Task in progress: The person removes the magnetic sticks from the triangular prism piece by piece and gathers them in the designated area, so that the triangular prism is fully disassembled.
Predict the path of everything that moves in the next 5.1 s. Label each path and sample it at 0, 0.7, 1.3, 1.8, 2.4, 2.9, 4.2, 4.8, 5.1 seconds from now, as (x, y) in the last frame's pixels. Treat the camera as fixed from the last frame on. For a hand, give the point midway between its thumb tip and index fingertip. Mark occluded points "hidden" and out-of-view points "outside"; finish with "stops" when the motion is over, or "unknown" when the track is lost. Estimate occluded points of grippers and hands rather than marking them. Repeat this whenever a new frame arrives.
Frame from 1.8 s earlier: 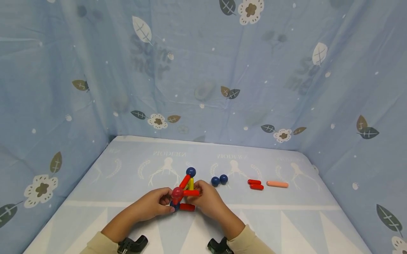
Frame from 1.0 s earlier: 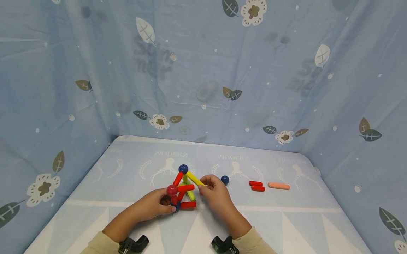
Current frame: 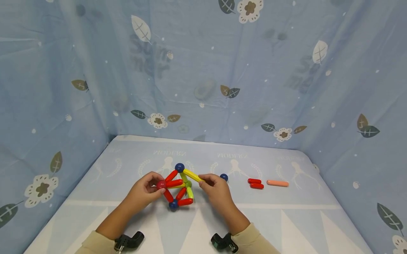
long yellow magnetic stick: (193, 176) (194, 178) (196, 181) (206, 178) (241, 170) (272, 172) (277, 179) stops
dark blue magnetic ball: (174, 205) (175, 208) (177, 208) (178, 208) (180, 208) (182, 209) (185, 210) stops
short red magnetic stick: (169, 196) (168, 198) (169, 199) (168, 200) (169, 201) (170, 204) (172, 206) stops
left hand: (163, 186) (161, 188) (160, 190) (158, 193) (158, 195) (157, 199) (159, 202) stops
right hand: (196, 180) (197, 182) (200, 183) (210, 180) (245, 172) (278, 172) (286, 181) (280, 170) (239, 178)

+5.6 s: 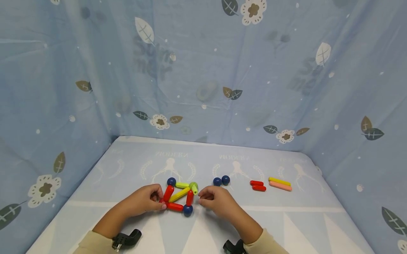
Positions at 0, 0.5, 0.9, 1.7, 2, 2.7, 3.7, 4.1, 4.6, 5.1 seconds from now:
short red magnetic stick: (190, 198) (190, 198) (189, 196) (188, 197) (190, 196) (200, 193) (247, 191) (255, 191) (258, 193) (258, 193)
right hand: (197, 201) (185, 205) (185, 201) (184, 200) (187, 199) (198, 196) (247, 193) (255, 194) (259, 195) (260, 195)

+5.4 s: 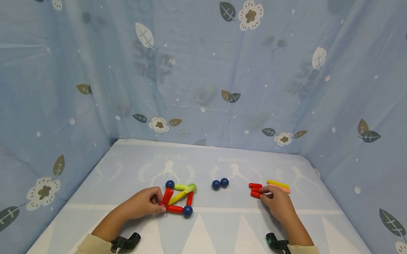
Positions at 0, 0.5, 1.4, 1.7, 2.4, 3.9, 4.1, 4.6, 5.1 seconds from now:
short lime-green magnetic stick: (189, 189) (189, 189) (189, 189) (189, 190) (189, 189) (189, 187) (192, 182) (203, 178) (235, 173)
right hand: (258, 195) (249, 195) (238, 195) (222, 195) (199, 187) (186, 189) (189, 185) (201, 180) (233, 174)

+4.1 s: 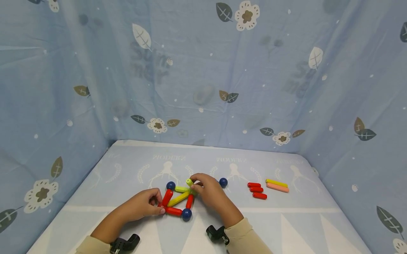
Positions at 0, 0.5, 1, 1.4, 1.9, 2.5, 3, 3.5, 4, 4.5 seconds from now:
short lime-green magnetic stick: (190, 183) (201, 178) (233, 173) (250, 176) (253, 179) stops
right hand: (188, 185) (199, 180) (231, 174) (249, 178) (252, 182) (250, 177) (223, 184) (197, 198) (185, 210) (182, 217)

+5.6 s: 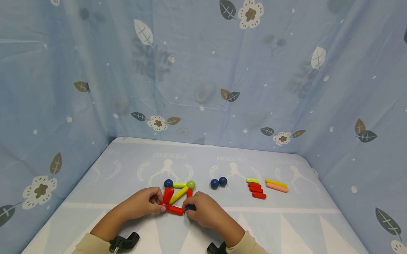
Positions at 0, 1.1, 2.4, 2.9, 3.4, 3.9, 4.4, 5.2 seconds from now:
dark blue magnetic ball: (189, 208) (220, 190) hidden (219, 192) stops
short red magnetic stick: (176, 210) (176, 210) (176, 210) (175, 210) (175, 210) (176, 210) (185, 198) (238, 195)
right hand: (183, 213) (215, 190) (202, 195) (176, 212) (175, 214) (176, 211) (186, 199) (239, 195)

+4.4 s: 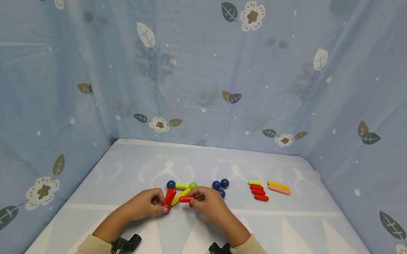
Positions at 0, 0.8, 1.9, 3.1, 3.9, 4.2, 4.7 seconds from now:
short red magnetic stick: (187, 200) (239, 197) (252, 205) (262, 204) stops
right hand: (188, 201) (241, 197) (254, 205) (265, 205) (251, 198) (225, 203) (203, 197)

